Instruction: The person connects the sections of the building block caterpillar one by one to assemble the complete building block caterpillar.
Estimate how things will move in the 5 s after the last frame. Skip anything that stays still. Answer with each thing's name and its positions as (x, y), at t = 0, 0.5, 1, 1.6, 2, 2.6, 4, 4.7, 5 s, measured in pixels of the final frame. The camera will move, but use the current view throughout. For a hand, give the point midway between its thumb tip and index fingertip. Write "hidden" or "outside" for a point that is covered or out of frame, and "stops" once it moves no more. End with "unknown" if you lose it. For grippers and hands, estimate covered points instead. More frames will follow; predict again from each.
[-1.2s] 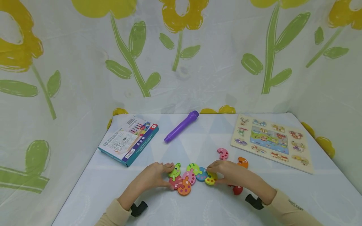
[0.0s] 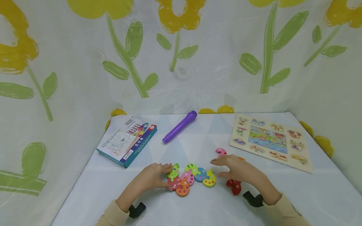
red caterpillar block: (234, 186) (234, 186) (234, 186) (234, 185) (234, 185) (227, 178) (216, 173) stops
left hand: (172, 180) (172, 180) (174, 179) (177, 177) stops
right hand: (214, 172) (223, 168) (225, 173) (232, 192) (232, 190) (225, 182) (215, 175) (214, 174) (215, 164)

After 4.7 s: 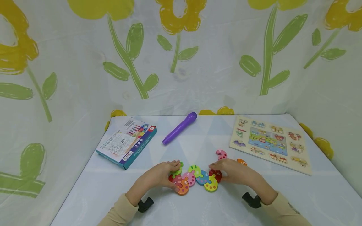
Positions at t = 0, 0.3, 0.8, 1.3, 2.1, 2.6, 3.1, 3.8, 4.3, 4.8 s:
pink caterpillar block: (222, 154) (222, 154) (222, 156) (222, 156) (224, 160) (222, 166) stops
right hand: (214, 176) (215, 166) (221, 159) (221, 159) (221, 163) (220, 170) (219, 172) (218, 171) (218, 172) (226, 170)

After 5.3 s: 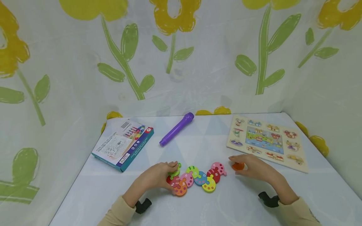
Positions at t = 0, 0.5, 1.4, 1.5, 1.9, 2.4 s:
orange caterpillar tail block: (238, 166) (238, 166) (233, 172) (231, 173) (229, 175) (227, 174)
right hand: (232, 168) (235, 167) (231, 172) (229, 174) (226, 175) (224, 176)

